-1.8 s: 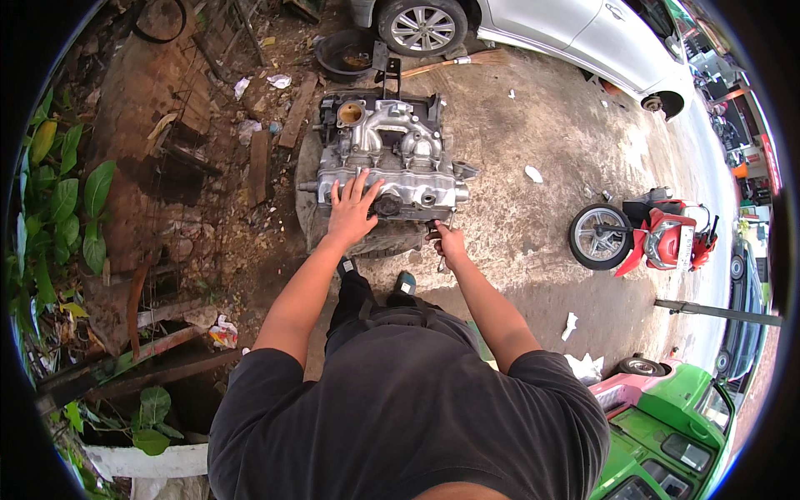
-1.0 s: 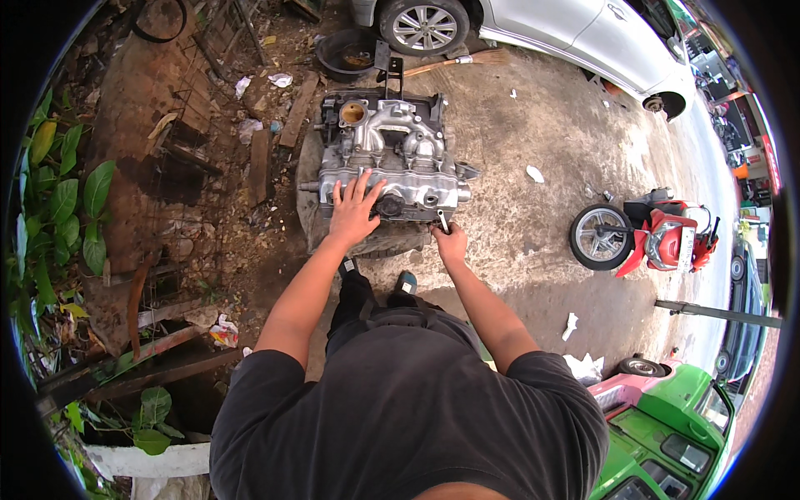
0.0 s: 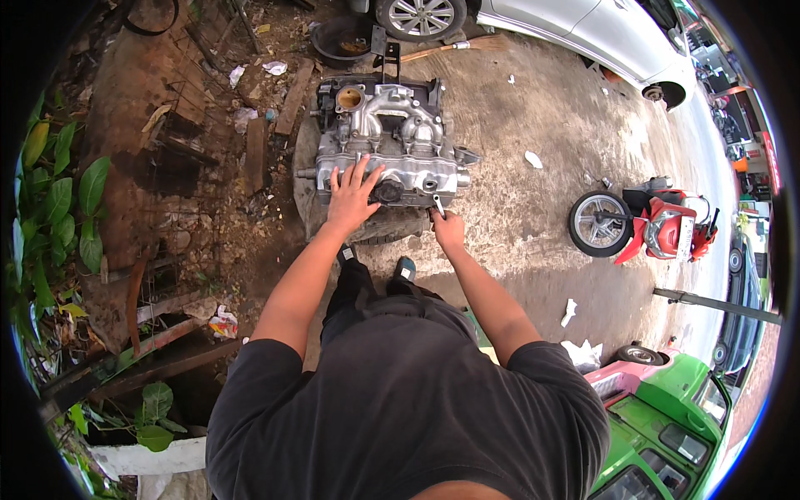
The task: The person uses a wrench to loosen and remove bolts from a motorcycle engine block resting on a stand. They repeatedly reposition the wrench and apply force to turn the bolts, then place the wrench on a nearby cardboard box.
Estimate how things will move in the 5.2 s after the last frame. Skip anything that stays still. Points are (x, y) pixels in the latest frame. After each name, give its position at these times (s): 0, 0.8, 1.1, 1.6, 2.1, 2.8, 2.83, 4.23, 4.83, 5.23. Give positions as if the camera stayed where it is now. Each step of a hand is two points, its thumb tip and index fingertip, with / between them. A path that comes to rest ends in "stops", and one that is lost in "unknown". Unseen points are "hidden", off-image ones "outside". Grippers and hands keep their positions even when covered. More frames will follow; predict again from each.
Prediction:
silver ring wrench: (440, 207) (476, 239) (470, 234) (404, 189) (318, 224) (355, 367) (361, 370) (448, 382) (449, 386) (421, 392)
small dark metal part with bolts: (431, 216) (467, 233) (460, 224) (388, 190) (312, 236) (363, 377) (369, 379) (456, 383) (459, 383) (446, 384)
left hand: (376, 205)/(382, 167) (381, 201)/(386, 165) (376, 205)/(378, 169) (302, 224)/(288, 205) (300, 316)/(283, 315) (413, 399)/(404, 408) (418, 399)/(409, 408) (485, 374)/(486, 384) (490, 373)/(491, 383) (488, 384)/(486, 395)
right hand: (434, 214)/(435, 220) (466, 240)/(465, 245) (459, 233)/(461, 236) (394, 198)/(405, 200) (322, 237)/(333, 228) (366, 368)/(366, 354) (372, 370)/(372, 356) (452, 378)/(447, 376) (451, 384)/(447, 381) (424, 388)/(418, 384)

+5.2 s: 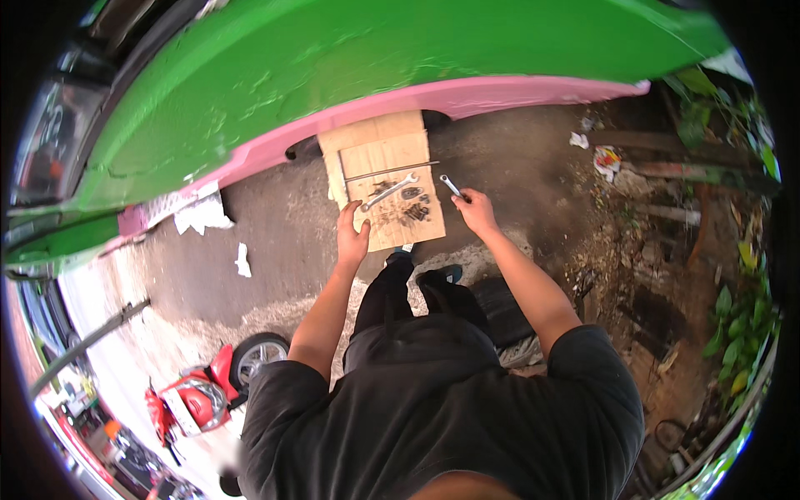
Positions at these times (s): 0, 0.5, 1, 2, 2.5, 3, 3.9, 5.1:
silver ring wrench: (452, 187) (559, 286) (578, 367) (551, 384) (557, 387) (556, 390) (552, 421) (538, 373)
left hand: (367, 222)/(360, 202) (497, 217)/(509, 196) (597, 296)/(612, 291) (570, 373)/(577, 391) (571, 371)/(576, 386) (572, 372)/(576, 387) (572, 370)/(573, 386) (574, 377)/(570, 388)
right hand: (454, 198)/(457, 196) (561, 286)/(558, 276) (571, 374)/(573, 367) (547, 385)/(540, 386) (549, 392)/(541, 390) (549, 397)/(537, 396) (551, 422)/(538, 422) (541, 373)/(527, 362)

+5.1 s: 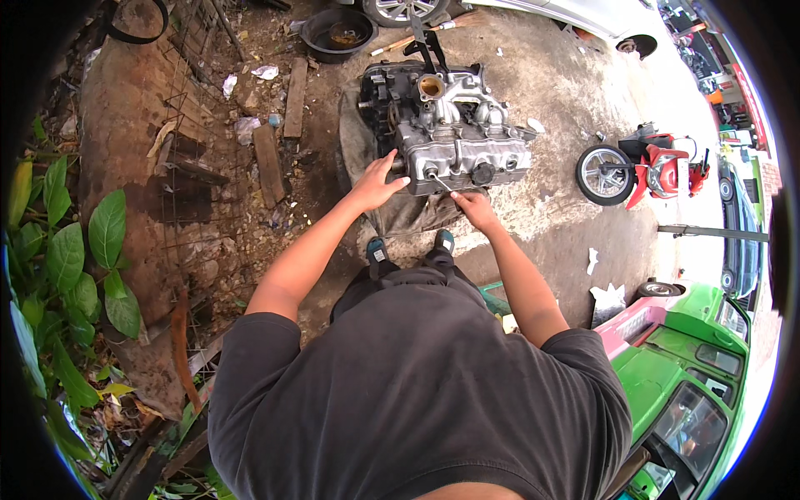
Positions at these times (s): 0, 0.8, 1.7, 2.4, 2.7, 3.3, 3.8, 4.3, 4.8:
silver ring wrench: (444, 186) (444, 168) (441, 190) (441, 185) (448, 172) (466, 159) (444, 182) (437, 188) (440, 182)
right hand: (451, 195)/(457, 204) (459, 165)/(475, 158) (448, 198)/(455, 211) (449, 193)/(455, 199) (457, 177)/(480, 174) (480, 167)/(494, 174) (454, 190)/(462, 205) (443, 196)/(451, 210) (449, 191)/(459, 198)

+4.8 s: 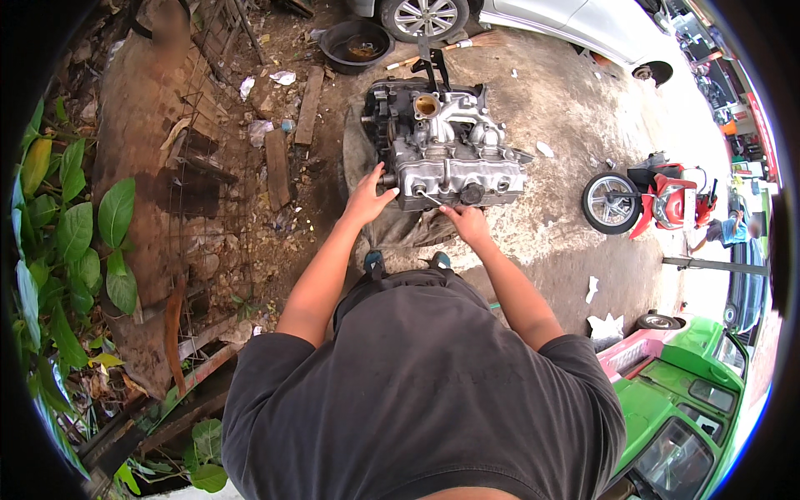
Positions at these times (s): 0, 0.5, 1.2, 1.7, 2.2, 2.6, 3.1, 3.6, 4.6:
silver ring wrench: (434, 200) (439, 183) (454, 197) (434, 206) (429, 208) (436, 201) (446, 186) (447, 179) (437, 209)
right hand: (441, 209)/(452, 216) (458, 178)/(471, 167) (462, 208)/(468, 213) (440, 215)/(446, 227) (433, 216)/(435, 226) (448, 211)/(459, 217) (464, 185)/(480, 179) (474, 179)/(474, 174) (444, 222)/(451, 229)

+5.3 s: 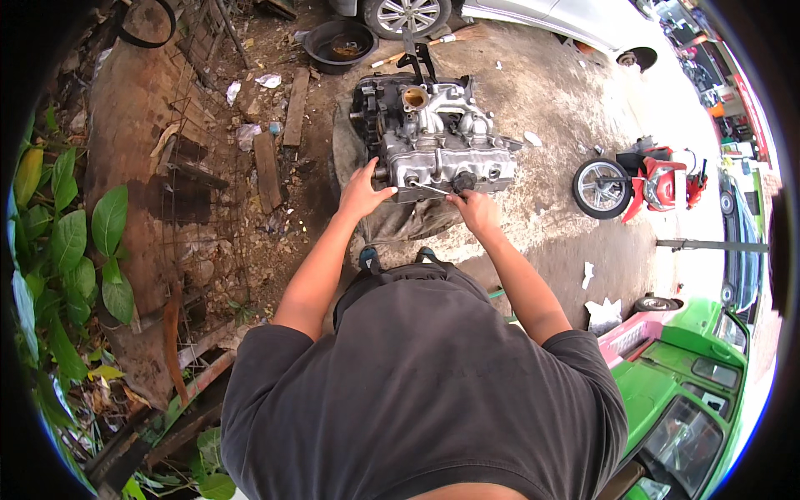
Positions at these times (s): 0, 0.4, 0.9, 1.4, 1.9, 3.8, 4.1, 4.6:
silver ring wrench: (432, 190) (428, 169) (437, 178) (444, 193) (434, 198) (430, 178) (439, 171) (433, 193)
right hand: (447, 198)/(462, 200) (445, 164)/(460, 156) (457, 179)/(469, 173) (453, 210)/(454, 205) (443, 210)/(447, 214) (445, 175)/(460, 167) (455, 176)/(469, 169) (440, 206)/(444, 209)

